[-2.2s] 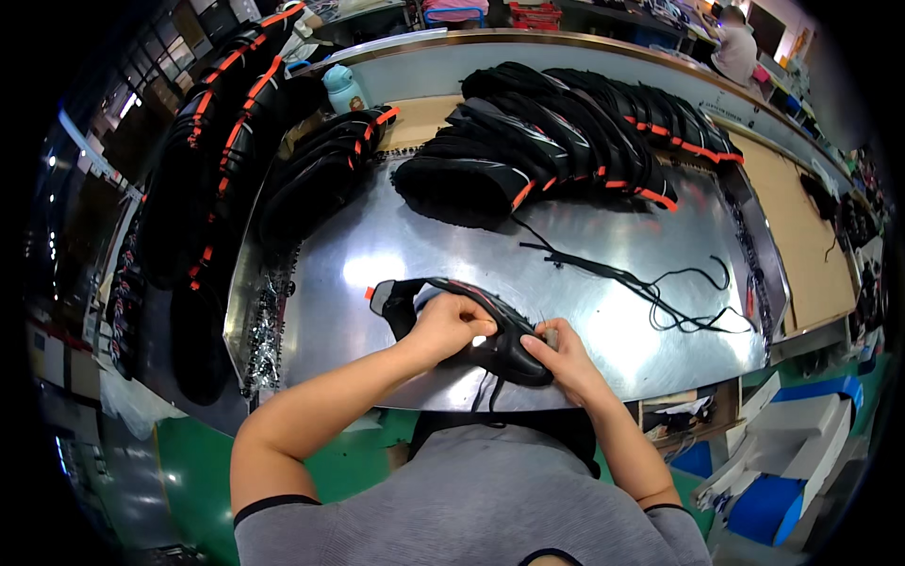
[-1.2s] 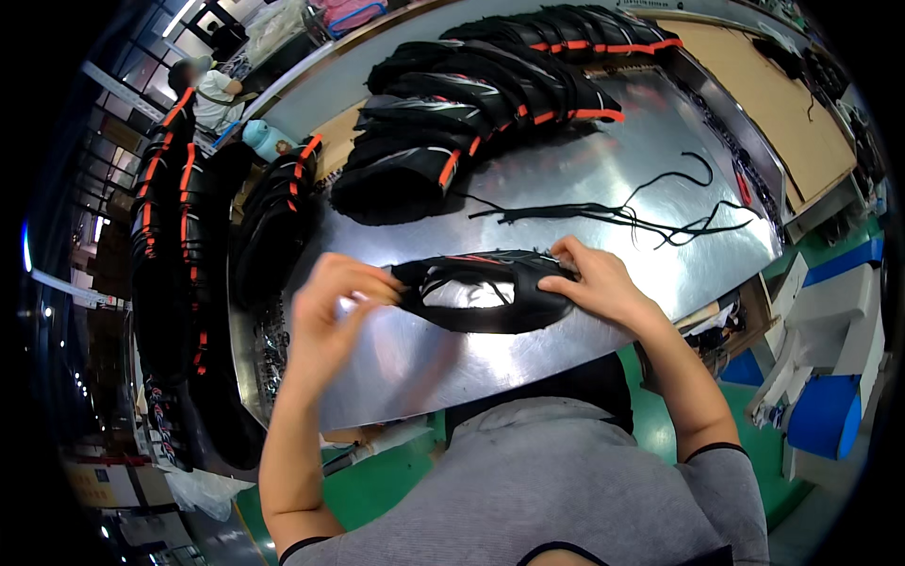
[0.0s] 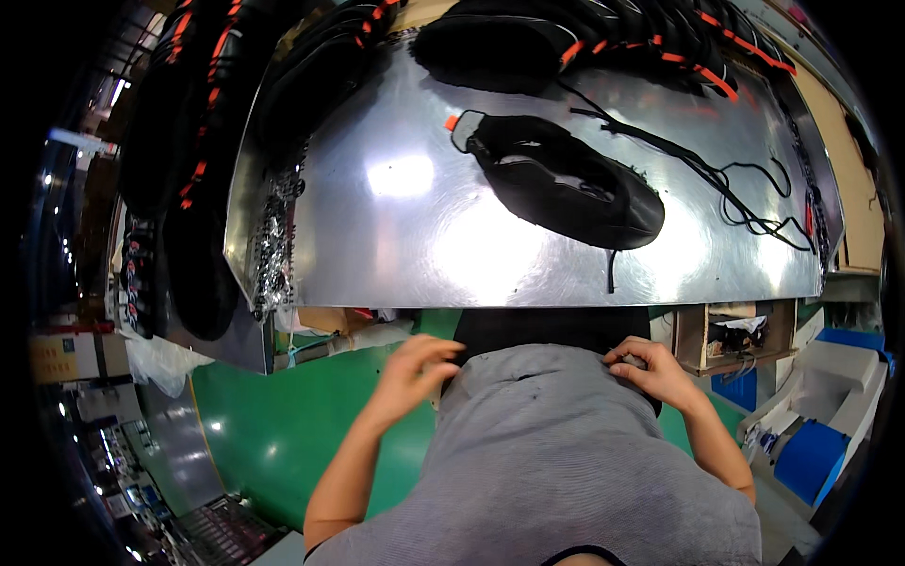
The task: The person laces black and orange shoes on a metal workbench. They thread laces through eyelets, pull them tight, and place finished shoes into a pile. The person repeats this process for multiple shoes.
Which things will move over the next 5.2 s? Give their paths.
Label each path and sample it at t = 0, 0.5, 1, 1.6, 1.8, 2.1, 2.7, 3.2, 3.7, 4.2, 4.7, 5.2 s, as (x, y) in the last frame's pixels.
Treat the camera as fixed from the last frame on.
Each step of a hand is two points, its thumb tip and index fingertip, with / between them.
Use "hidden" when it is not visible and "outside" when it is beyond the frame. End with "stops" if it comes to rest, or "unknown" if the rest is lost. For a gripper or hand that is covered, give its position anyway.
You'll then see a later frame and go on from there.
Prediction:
black and orange shoe upper: (563, 180) (563, 180) (563, 180) (563, 180) (563, 180) (563, 180) (561, 174) (571, 179) (560, 208) (557, 188) stops
black shoelace: (611, 266) (611, 266) (611, 266) (611, 266) (611, 266) (611, 266) (611, 266) (611, 266) (579, 213) (604, 231) (578, 239) (582, 244)
small lacing hook tool: (622, 359) (619, 361) (620, 347) (625, 377) (645, 317) (622, 344) (627, 219) (634, 212) (641, 205) (670, 238) (622, 260) (623, 268)
left hand: (447, 364)/(450, 347) (468, 358)/(470, 344) (482, 374)/(490, 364) (459, 354)/(460, 359) (480, 353)/(480, 351) (456, 357)/(460, 348) (549, 203)/(548, 184) (552, 221)/(552, 208) (566, 150)/(556, 205) (570, 192)/(564, 232) (565, 202)/(560, 232) (573, 201)/(563, 224)
right hand: (612, 369)/(608, 360) (606, 373)/(605, 362) (607, 361)/(611, 355) (604, 382)/(603, 375) (629, 337)/(628, 340) (618, 351)/(622, 346) (619, 222)/(632, 212) (656, 226)/(651, 203) (604, 215)/(605, 199) (640, 227)/(632, 218) (595, 247)/(591, 258) (597, 257)/(592, 267)

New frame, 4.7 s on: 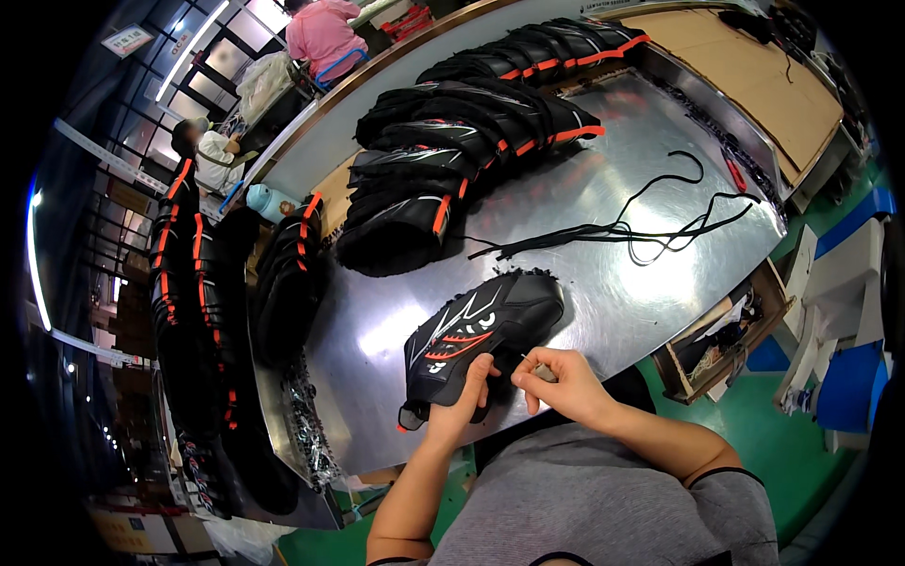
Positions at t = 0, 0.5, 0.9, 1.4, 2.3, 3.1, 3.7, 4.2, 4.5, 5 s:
black and orange shoe upper: (478, 337) (479, 339) (477, 344) (472, 348) (425, 337) (448, 353) (451, 356) (446, 353) (452, 345) (448, 341)
black shoelace: (506, 371) (510, 373) (525, 377) (519, 376) (473, 347) (466, 307) (321, 355) (464, 335) (464, 335) (455, 341)
small lacing hook tool: (543, 372) (545, 379) (519, 344) (505, 348) hidden hidden (463, 292) (477, 283) (474, 372) (472, 352)
left hand: (479, 354)/(491, 372) (484, 351)/(489, 366) (491, 358)/(487, 355) (485, 357)/(491, 363) (438, 333)/(460, 325) (453, 335)/(450, 331) (228, 433)/(227, 427) (451, 376)/(447, 376) (448, 367)/(439, 364) (460, 378)/(451, 372)
right hand: (514, 376)/(518, 383) (517, 384)/(520, 390) (519, 360)/(527, 339) (512, 352)/(522, 341) (490, 318)/(482, 300) (476, 306)/(470, 294) (476, 307)/(471, 293) (486, 295)/(481, 283) (484, 375)/(485, 367) (460, 359)/(469, 352)

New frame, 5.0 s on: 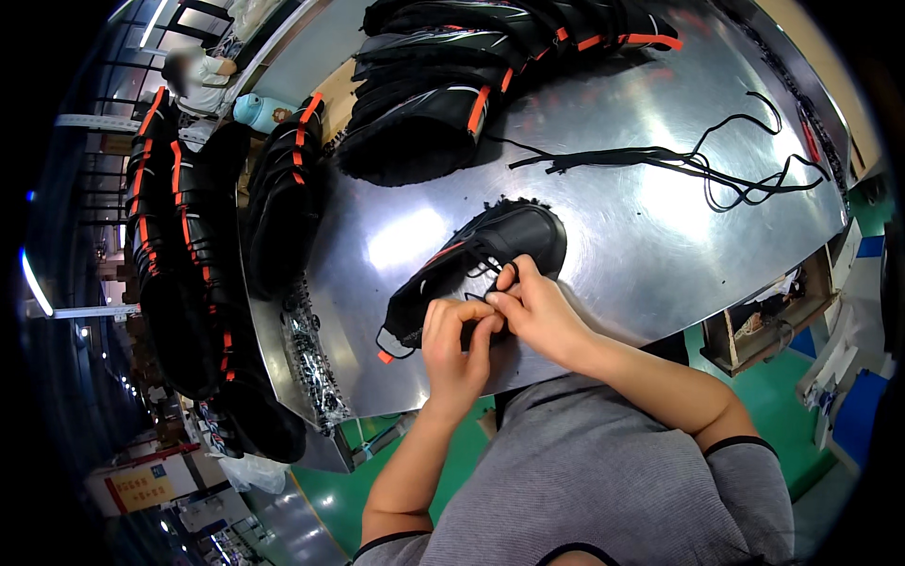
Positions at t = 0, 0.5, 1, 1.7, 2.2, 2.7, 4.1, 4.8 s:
black and orange shoe upper: (478, 272) (486, 300) (487, 325) (476, 319) (489, 299) (508, 287) (503, 288) (491, 283)
black shoelace: (491, 276) (486, 336) (505, 325) (507, 334) (508, 314) (524, 294) (545, 344) (537, 249)
small lacing hook tool: (509, 287) (511, 281) (513, 273) (505, 314) (532, 281) (554, 223) (574, 394) (560, 263)
left hand: (493, 320)/(483, 314) (491, 352)/(494, 356) (483, 329)/(455, 303) (485, 329)/(458, 313) (474, 314)/(449, 288) (465, 321)/(446, 283) (507, 310)/(504, 289) (523, 302)/(499, 296)
right hand: (495, 297)/(505, 286) (513, 332)/(502, 320) (494, 293)/(486, 286) (517, 322)/(523, 303) (536, 287)/(535, 271) (550, 252)/(556, 237) (548, 389)/(544, 383) (535, 268)/(544, 243)

